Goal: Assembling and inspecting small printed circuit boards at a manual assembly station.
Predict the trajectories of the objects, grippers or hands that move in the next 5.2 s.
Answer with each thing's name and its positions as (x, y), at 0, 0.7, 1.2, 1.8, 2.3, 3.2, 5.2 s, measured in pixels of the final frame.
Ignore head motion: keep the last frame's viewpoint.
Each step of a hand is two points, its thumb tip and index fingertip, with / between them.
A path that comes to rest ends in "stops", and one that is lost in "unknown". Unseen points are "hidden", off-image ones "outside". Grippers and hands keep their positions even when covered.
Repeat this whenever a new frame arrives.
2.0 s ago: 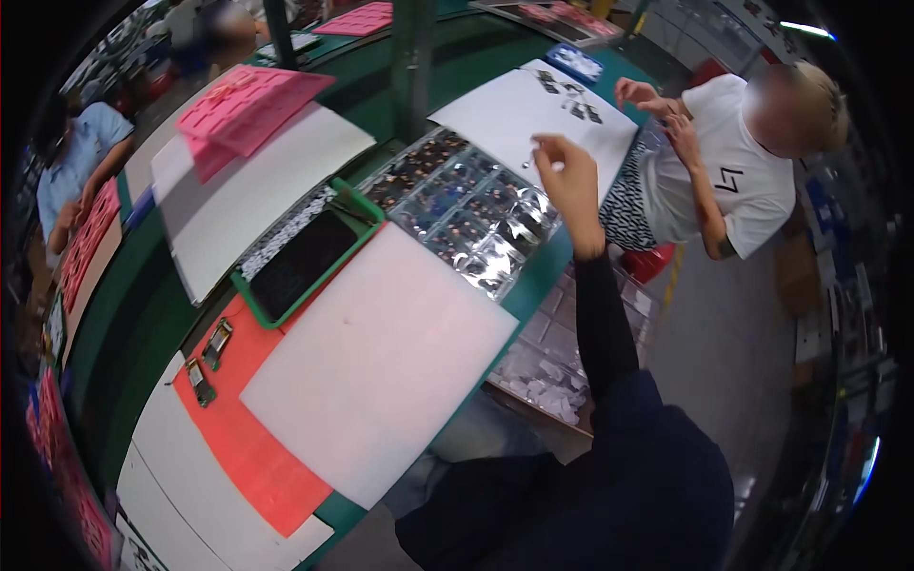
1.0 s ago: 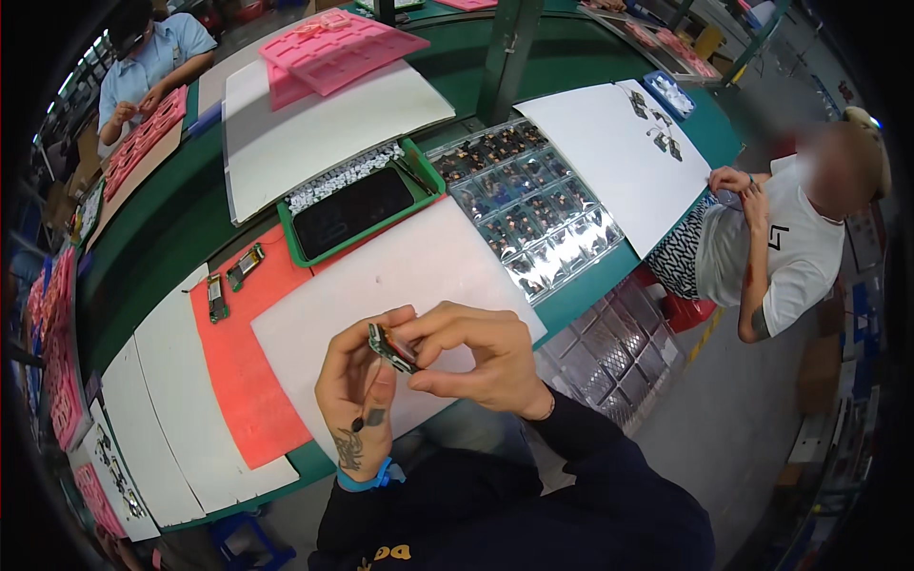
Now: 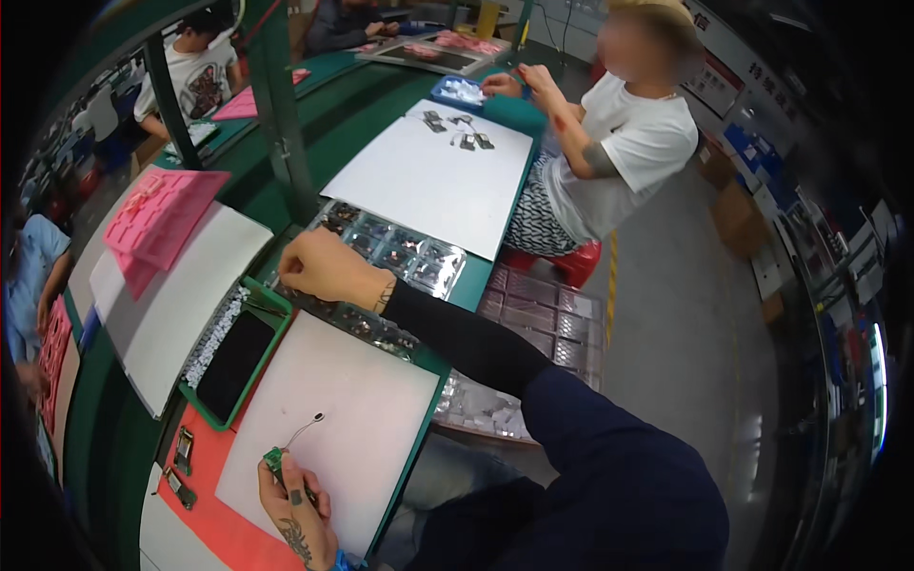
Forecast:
left hand: (287, 449)/(291, 450) (256, 450)/(292, 445) (251, 450)/(293, 441) (260, 451)/(293, 441) (257, 455)/(291, 438) (258, 477)/(277, 460) (274, 452)/(301, 451)
right hand: (293, 287)/(295, 284) (312, 461)/(296, 447) (309, 458)/(295, 447) (311, 459)/(299, 447) (309, 457)/(294, 445) (311, 465)/(300, 459) (313, 458)/(302, 447)

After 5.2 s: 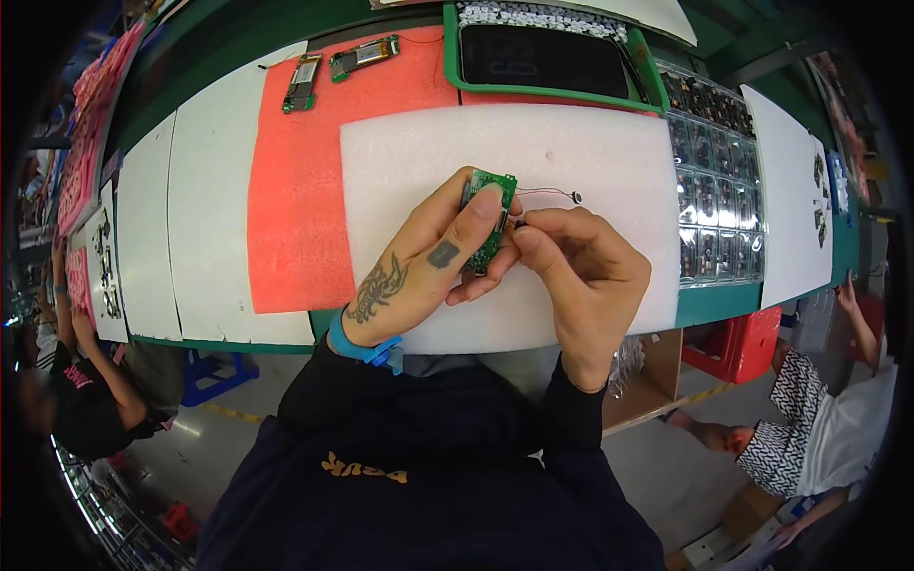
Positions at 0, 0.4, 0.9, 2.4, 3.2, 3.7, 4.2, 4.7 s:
green circuit board with wired speaker: (487, 221) (431, 186) (95, 252) hidden hidden hidden hidden hidden
green circuit board with wired speaker: hidden hidden hidden (812, 194) (805, 213) (831, 225) (580, 228) (507, 194)
left hand: (491, 191)/(509, 222) (438, 210)/(438, 193) (99, 255)/(106, 249) (137, 305)/(135, 292) (420, 326)/(457, 262) (430, 282)/(440, 245) (584, 214)/(587, 197) (510, 172)/(531, 166)
right hand: (515, 246)/(520, 222) (587, 234)/(584, 214) (570, 208)/(551, 206) (809, 189)/(818, 197) (796, 212)/(801, 214) (822, 226)/(818, 220) (621, 268)/(588, 241) (685, 95)/(680, 84)

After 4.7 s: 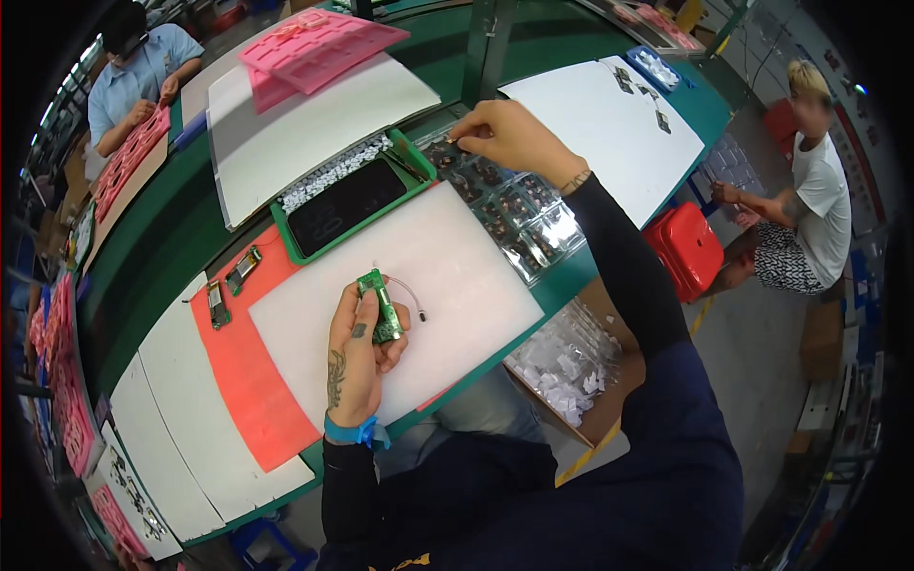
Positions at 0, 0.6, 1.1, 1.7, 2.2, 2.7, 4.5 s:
green circuit board with wired speaker: (380, 307) (340, 316) (337, 335) (362, 331) (362, 331) (366, 328) hidden
tiny black module with orange ribbon: hidden hidden (360, 327) (385, 329) (381, 327) (384, 321) hidden
left hand: (370, 293)/(386, 279) (351, 307)/(356, 303) (322, 309)/(338, 299) (329, 300)/(372, 321) (331, 303)/(378, 315) (347, 304)/(384, 315) (178, 482)/(160, 475)
right hand: (468, 144)/(462, 138) (445, 166)/(445, 167) (383, 338)/(374, 327) (399, 342)/(391, 320) (395, 338)/(387, 320) (396, 334)/(387, 316) (654, 127)/(668, 111)

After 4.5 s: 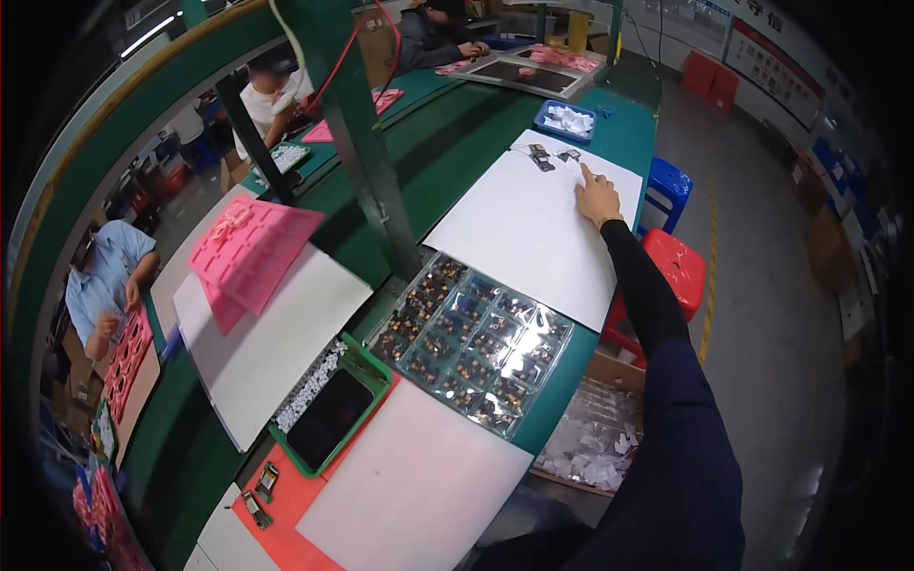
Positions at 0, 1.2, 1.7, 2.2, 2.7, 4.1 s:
green circuit board with wired speaker: (584, 171) (350, 493) (315, 526) (335, 542) (342, 521) (297, 556)
left hand: outside (393, 488)/(385, 464) (354, 498)/(356, 490) (391, 469)/(388, 471) (386, 444)/(385, 448) (319, 512)/(366, 499)
right hand: (585, 189)/(593, 164) (412, 488)/(396, 478) (414, 332)/(405, 324) (441, 297)/(436, 295) (406, 383)/(407, 384) (381, 507)/(367, 499)

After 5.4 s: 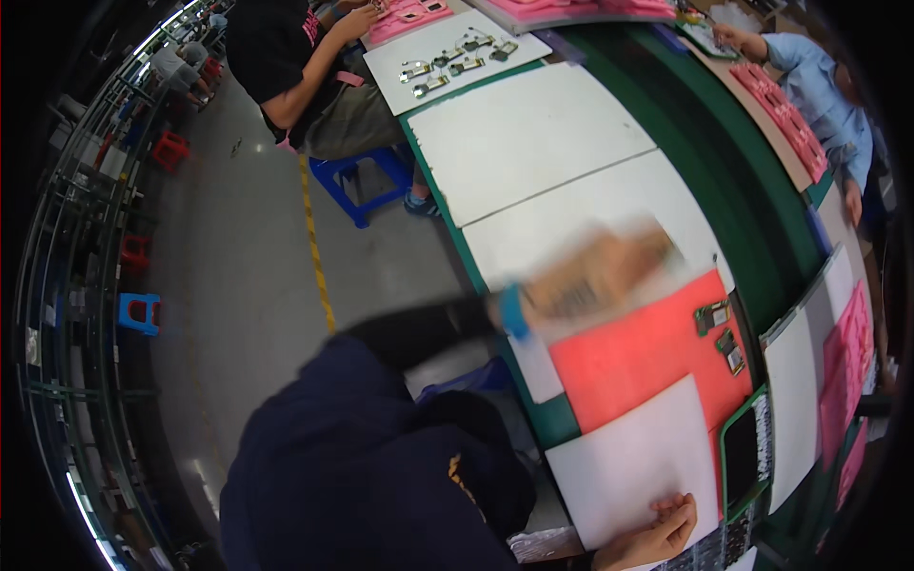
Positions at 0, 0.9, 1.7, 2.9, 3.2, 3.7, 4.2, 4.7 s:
green circuit board with wired speaker: hidden hidden outside (667, 438) (658, 420) (679, 446) stops
left hand: (652, 273)/(661, 261) (464, 108)/(458, 103) (597, 360)/(610, 328) (679, 457)/(669, 445) (668, 434)/(664, 424) (676, 459)/(681, 440) (682, 462)/(685, 443) (683, 466)/(692, 444)
right hand: (691, 505)/(679, 496) outside outside (737, 514)/(738, 515) (735, 503)/(734, 501) (731, 514)/(737, 508) (734, 519)/(739, 514) (739, 520)/(739, 524)

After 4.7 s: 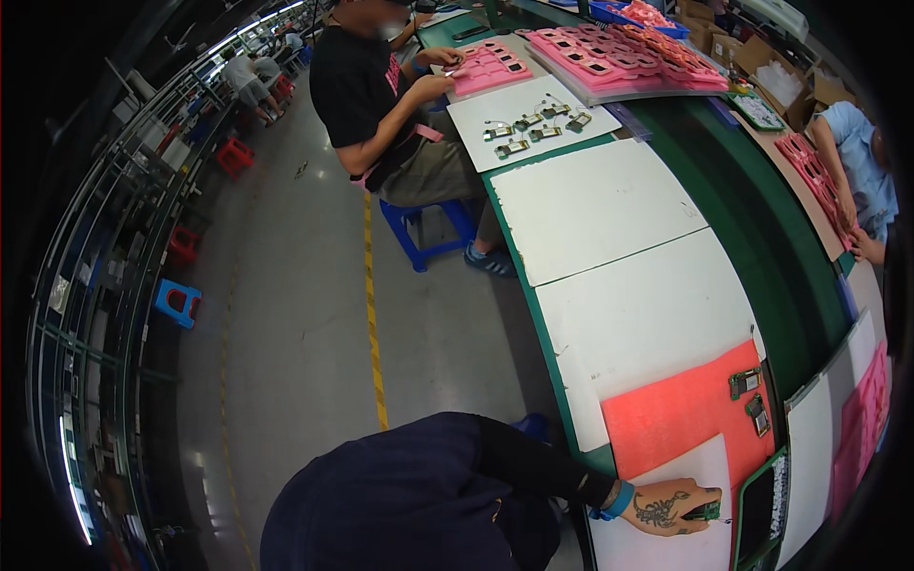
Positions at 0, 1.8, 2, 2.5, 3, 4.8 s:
left hand: (701, 524)/(712, 505) (725, 485)/(695, 503) (724, 488)/(696, 504) (722, 490)/(698, 502) (715, 493)/(696, 503) (346, 114)/(361, 114)
right hand: outside (679, 513)/(694, 509) (679, 512)/(693, 510) (681, 512)/(695, 509) (679, 513)/(692, 510) (681, 528)/(679, 526)

